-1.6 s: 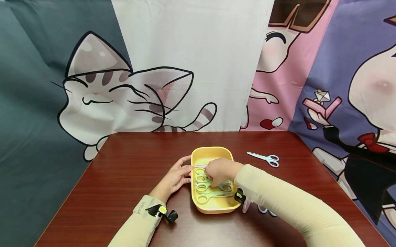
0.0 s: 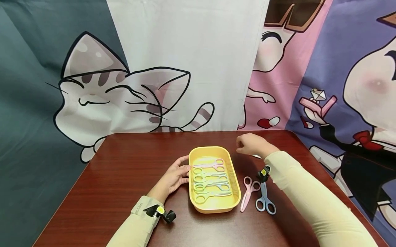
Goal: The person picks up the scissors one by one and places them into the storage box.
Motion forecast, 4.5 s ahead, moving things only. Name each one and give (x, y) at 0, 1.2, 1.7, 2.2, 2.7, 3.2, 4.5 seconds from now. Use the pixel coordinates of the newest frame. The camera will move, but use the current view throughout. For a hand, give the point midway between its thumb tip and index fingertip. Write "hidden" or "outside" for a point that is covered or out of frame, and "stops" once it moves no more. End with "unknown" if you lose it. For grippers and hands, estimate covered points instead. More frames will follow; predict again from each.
light blue scissors: hidden (261, 157) (248, 147) (223, 161) (213, 182) (213, 191) (214, 192)
right hand: (238, 151) (261, 156) (247, 149) (223, 163) (215, 181) (213, 192) (212, 192)

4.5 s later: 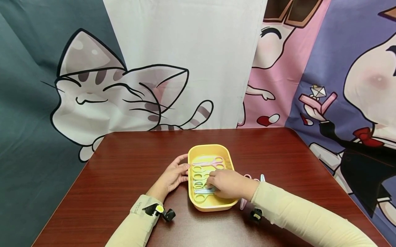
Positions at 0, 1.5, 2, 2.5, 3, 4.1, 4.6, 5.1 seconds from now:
light blue scissors: (264, 195) (265, 194) (270, 190) (254, 162) (219, 159) (212, 172) stops
right hand: (211, 190) (265, 193) (270, 187) (253, 163) (219, 163) (213, 172) (212, 172) (211, 165)

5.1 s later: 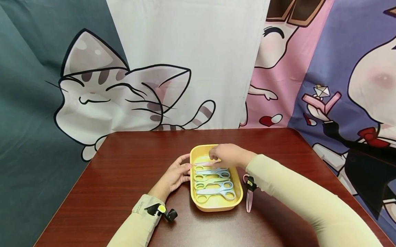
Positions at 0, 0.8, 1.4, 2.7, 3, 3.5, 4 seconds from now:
pink scissors: (249, 192) (251, 191) (254, 191) (212, 159) (211, 162) (210, 165) (209, 165)
right hand: (213, 165) (253, 185) (254, 192) (212, 160) (209, 165) stops

